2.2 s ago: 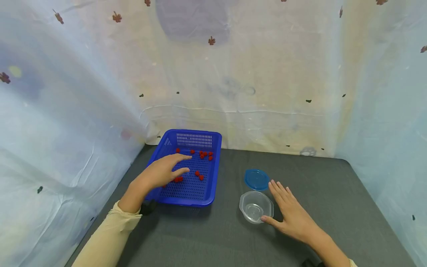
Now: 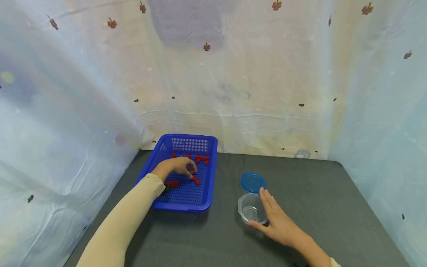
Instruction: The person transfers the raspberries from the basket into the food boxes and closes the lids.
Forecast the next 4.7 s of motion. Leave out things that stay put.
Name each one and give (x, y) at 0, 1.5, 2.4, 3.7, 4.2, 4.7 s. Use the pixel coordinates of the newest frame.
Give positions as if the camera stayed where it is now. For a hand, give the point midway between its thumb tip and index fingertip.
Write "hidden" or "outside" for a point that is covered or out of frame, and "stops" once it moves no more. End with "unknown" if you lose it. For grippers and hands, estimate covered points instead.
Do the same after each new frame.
red raspberry: (194, 178) (194, 178) (199, 168) (234, 189) (245, 198) (245, 214)
left hand: (191, 176) (189, 178) (196, 169) (230, 191) (242, 200) (241, 195)

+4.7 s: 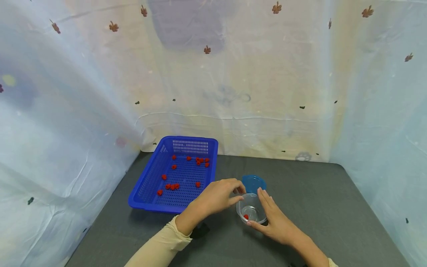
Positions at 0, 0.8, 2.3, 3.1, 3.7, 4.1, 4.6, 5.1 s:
left hand: (242, 197) (210, 179) (193, 187) (194, 185) (189, 190) (190, 191) (194, 187) (197, 181)

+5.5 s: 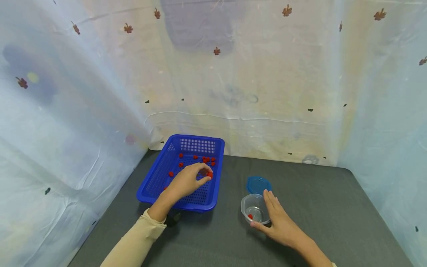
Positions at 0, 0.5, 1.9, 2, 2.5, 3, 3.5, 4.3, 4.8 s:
red raspberry: (210, 175) (224, 179) (254, 207) stops
left hand: (209, 177) (223, 182) (248, 199) (246, 196) (224, 181) (201, 172) (189, 174) (185, 179) (182, 183)

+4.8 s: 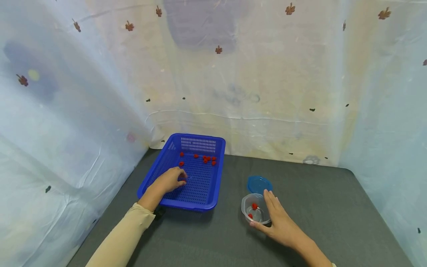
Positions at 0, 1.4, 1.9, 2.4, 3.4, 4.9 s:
red raspberry: hidden (184, 183) (186, 181) (188, 178) (205, 179) (246, 197)
left hand: (183, 182) (181, 187) (183, 185) (185, 181) (203, 182) (245, 200)

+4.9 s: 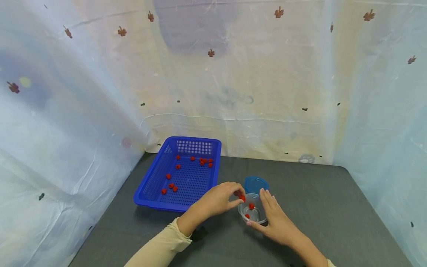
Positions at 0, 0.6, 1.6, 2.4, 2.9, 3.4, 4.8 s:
red raspberry: (242, 197) (245, 208) stops
left hand: (242, 201) (245, 204) (210, 182) (186, 179) (177, 180) (175, 187) (176, 188)

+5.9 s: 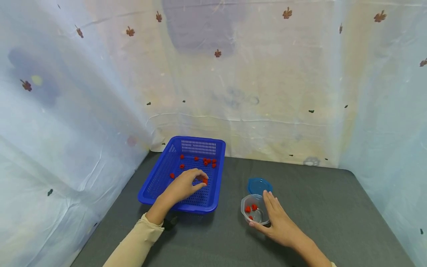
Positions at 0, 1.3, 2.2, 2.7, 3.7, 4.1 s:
red raspberry: (205, 181) (242, 193) (250, 217) stops
left hand: (204, 184) (241, 195) (248, 200) (233, 191) (197, 178) (185, 176)

